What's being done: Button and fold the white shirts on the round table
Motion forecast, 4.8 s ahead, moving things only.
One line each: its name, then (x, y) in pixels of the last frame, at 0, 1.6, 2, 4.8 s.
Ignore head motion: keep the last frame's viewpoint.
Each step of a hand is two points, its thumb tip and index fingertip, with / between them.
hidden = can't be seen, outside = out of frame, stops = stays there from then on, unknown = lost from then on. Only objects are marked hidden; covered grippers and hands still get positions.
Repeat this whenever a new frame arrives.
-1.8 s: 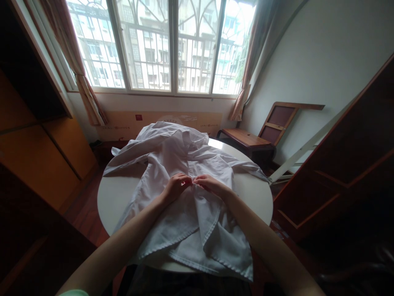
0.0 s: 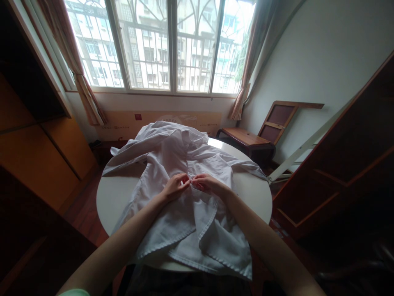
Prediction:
white button-up shirt: (188, 200) (187, 198) (188, 196) (245, 196)
left hand: (191, 182)/(188, 186) (155, 162)/(154, 165) (163, 165)/(159, 155) (161, 183)/(159, 180)
right hand: (194, 182)/(195, 187) (198, 171)/(200, 175) (196, 170)/(197, 170) unknown

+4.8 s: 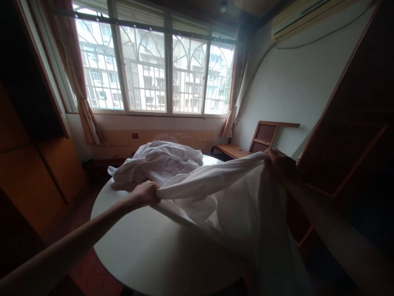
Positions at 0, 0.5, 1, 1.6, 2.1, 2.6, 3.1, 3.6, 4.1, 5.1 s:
white button-up shirt: (237, 210) (224, 221) (201, 222) (177, 228) (186, 233) (187, 237) (188, 222) (188, 235) (186, 226) (188, 231)
left hand: (159, 200)/(157, 198) (145, 181)/(145, 182) (110, 179)/(112, 175) (99, 161)/(104, 166) (126, 178)/(123, 177) (154, 193)/(152, 193) (151, 169)/(149, 170) (162, 189)/(165, 187) (165, 166)/(161, 171) (156, 176)/(150, 180)

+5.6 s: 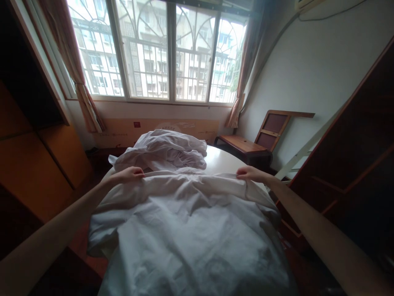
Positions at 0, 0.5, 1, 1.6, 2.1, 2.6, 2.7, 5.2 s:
white button-up shirt: (191, 229) (189, 221) (182, 210) (181, 214) (180, 216) (183, 217) (184, 218) (186, 222)
left hand: (146, 176)/(143, 180) (134, 157)/(132, 158) (148, 148)/(140, 139) unknown
right hand: (236, 178)/(237, 180) (240, 158)/(237, 157) (225, 147)/(227, 143) unknown

